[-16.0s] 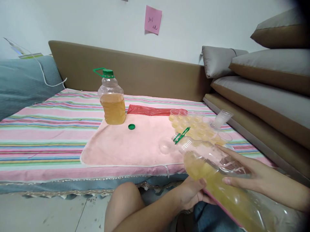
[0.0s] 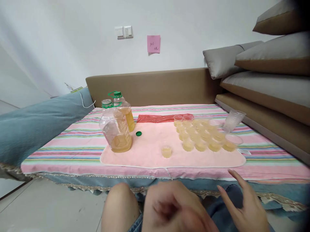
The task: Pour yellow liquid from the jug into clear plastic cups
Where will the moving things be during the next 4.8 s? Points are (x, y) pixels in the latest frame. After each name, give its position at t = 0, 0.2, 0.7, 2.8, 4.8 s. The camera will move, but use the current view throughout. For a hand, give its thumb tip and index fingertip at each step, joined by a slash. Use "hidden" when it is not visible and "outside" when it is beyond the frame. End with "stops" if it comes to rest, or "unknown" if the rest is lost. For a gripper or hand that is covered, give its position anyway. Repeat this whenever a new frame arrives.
clear plastic cup: (167, 151) (167, 151) (166, 149) (168, 121) (168, 121)
left hand: (180, 193)/(199, 214) (154, 154)/(153, 151) (171, 151)/(157, 141) (166, 128)/(159, 121) unknown
right hand: (222, 188)/(232, 170) (189, 160)/(185, 152) (173, 153)/(172, 147) unknown

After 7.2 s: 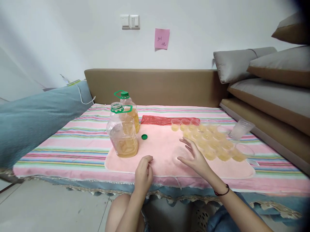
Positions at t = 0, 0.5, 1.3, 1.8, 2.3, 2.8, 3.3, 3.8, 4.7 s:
uncapped clear jug with green handle: (123, 133) (123, 133) (124, 138) (148, 146) (228, 192) (268, 222) (247, 213) (244, 207) (241, 204)
left hand: (147, 166)/(153, 160) (127, 162)/(117, 154) (116, 163)/(105, 158) (118, 167)/(119, 158) outside/(199, 172) outside/(240, 183) (219, 206)/(239, 191) (215, 201)/(235, 194) (211, 197)/(238, 197)
right hand: (178, 156)/(182, 139) (134, 146)/(140, 127) (119, 145)/(137, 121) (144, 166)/(170, 120) outside/(261, 158) outside/(285, 180) (251, 216)/(253, 173) (243, 203)/(240, 167) (233, 195)/(229, 162)

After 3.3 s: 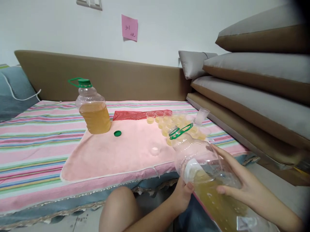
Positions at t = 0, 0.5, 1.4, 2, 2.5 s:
uncapped clear jug with green handle: (210, 181) (207, 177) (203, 174) (202, 174) (200, 174)
left hand: (190, 183)/(204, 165) (187, 180)/(201, 169) (184, 178)/(204, 171) stops
right hand: (213, 182)/(212, 147) (207, 174)/(203, 144) (200, 169)/(195, 143) (201, 167)/(195, 143) (200, 165)/(194, 142)

